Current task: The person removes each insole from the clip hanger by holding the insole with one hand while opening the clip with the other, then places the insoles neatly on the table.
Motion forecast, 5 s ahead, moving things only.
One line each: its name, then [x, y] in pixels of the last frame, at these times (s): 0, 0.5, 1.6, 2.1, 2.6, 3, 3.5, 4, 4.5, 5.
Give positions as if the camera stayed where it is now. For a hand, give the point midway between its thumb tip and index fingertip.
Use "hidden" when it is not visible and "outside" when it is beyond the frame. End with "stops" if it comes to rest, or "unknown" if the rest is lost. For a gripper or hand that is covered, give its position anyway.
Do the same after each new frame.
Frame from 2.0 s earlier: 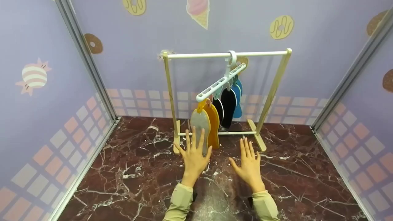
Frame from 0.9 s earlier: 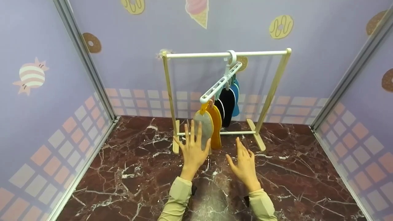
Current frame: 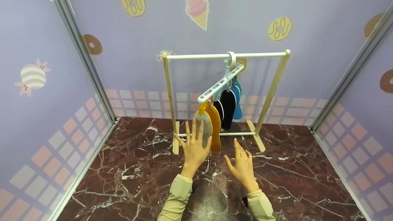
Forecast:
right hand: [228, 145] [226, 145] [220, 145] [217, 147] [214, 148] [212, 149] [211, 148] [210, 148] stops

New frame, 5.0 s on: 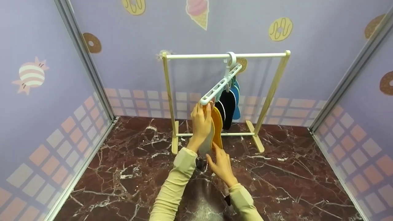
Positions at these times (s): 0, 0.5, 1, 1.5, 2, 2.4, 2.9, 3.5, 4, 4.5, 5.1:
right hand: [208, 146] [206, 149] [205, 149] [205, 151] [205, 150] [205, 150] [205, 151] [206, 152] [208, 153] [209, 154] [211, 154]

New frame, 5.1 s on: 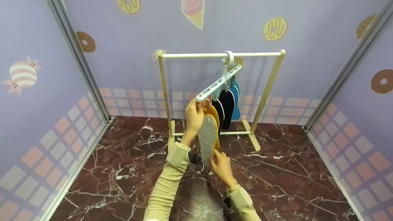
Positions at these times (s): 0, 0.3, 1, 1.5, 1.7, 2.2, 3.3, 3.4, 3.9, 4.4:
gray insole with yellow edge: [208, 138] [209, 138] [213, 139] [215, 138] [216, 138] [218, 139] [229, 137] [231, 138] [235, 138] [243, 139]
left hand: [201, 99] [201, 98] [199, 96] [197, 96] [196, 96] [193, 96] [190, 99] [190, 99] [191, 101] [191, 105]
right hand: [208, 153] [210, 152] [213, 153] [217, 152] [218, 152] [221, 152] [229, 153] [230, 153] [234, 153] [239, 152]

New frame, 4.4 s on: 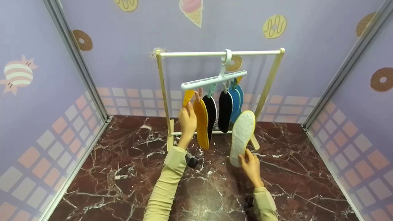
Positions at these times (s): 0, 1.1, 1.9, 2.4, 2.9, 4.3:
gray insole with yellow edge: [242, 138] [245, 144] [246, 151] [244, 154] [243, 158] [242, 161]
right hand: [238, 152] [244, 153] [245, 155] [245, 157] [245, 159] [247, 164]

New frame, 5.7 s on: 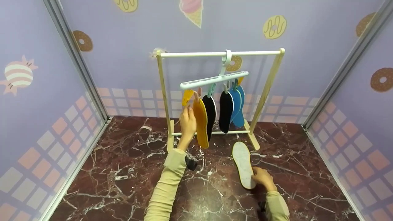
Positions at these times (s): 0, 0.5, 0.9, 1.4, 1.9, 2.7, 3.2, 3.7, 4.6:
left hand: [188, 104] [190, 103] [190, 104] [192, 103] [193, 102] [195, 100] [194, 97] [195, 95] [197, 94]
right hand: [251, 170] [251, 172] [251, 172] [252, 172] [251, 169] [249, 163] [247, 156] [242, 151] [234, 146]

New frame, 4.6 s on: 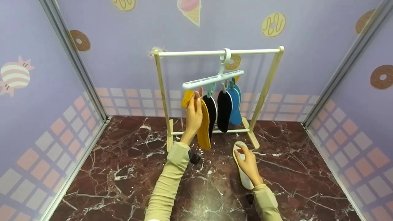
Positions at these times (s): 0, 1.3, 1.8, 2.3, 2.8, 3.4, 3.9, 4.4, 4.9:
orange-yellow insole: [205, 125] [205, 125] [205, 125] [205, 125] [210, 127] [211, 129] stops
left hand: [196, 93] [199, 92] [200, 92] [201, 92] [203, 93] stops
right hand: [233, 145] [220, 139] [217, 139] [214, 137] [212, 136] [210, 137] [210, 140] stops

